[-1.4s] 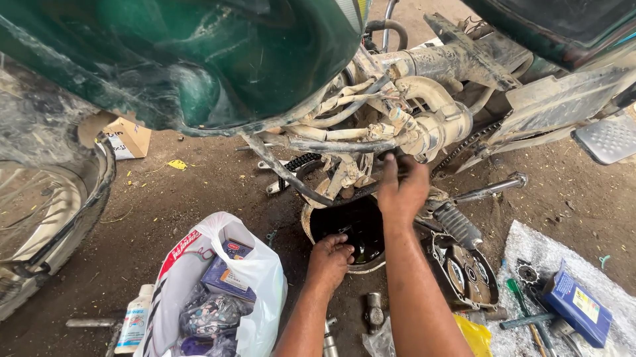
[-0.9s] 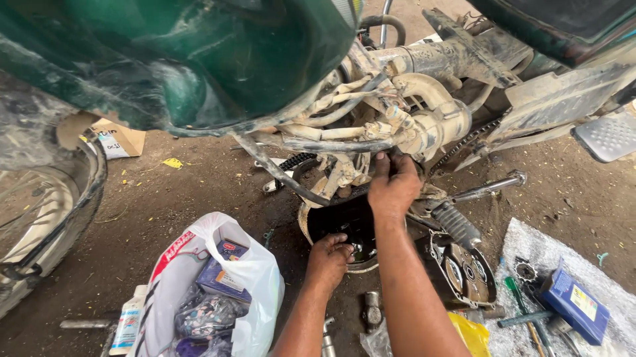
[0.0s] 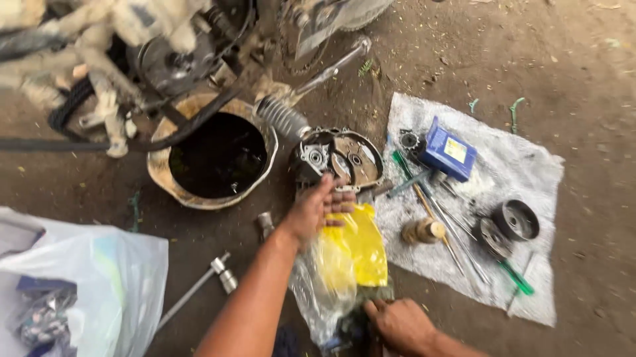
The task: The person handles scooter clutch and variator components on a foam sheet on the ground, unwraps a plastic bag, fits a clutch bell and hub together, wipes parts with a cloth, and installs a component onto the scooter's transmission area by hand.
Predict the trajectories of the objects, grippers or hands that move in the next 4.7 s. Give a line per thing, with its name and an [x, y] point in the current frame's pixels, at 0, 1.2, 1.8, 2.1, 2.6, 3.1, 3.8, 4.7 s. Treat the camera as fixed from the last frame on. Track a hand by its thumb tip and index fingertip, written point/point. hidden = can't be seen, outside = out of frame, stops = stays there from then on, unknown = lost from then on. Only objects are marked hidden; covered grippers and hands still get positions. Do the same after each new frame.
dark grey-green cloth rag: [362, 319] [389, 224] [352, 240] [359, 230] [372, 211] [353, 241] [328, 282] [345, 288]
left hand: [325, 176]/[346, 183] [398, 214]/[389, 191] [357, 222]/[349, 210] [351, 183]/[407, 190] [319, 179]/[368, 162] [353, 201]/[384, 202] [265, 237]/[254, 222] [245, 295]/[219, 252]
right hand: [385, 326]/[378, 314] [393, 208]/[378, 219] [357, 278]/[361, 268] [387, 194]/[385, 180] [359, 213]/[363, 197] [384, 197]/[375, 175] [319, 283]/[310, 258] [285, 281]/[265, 256]

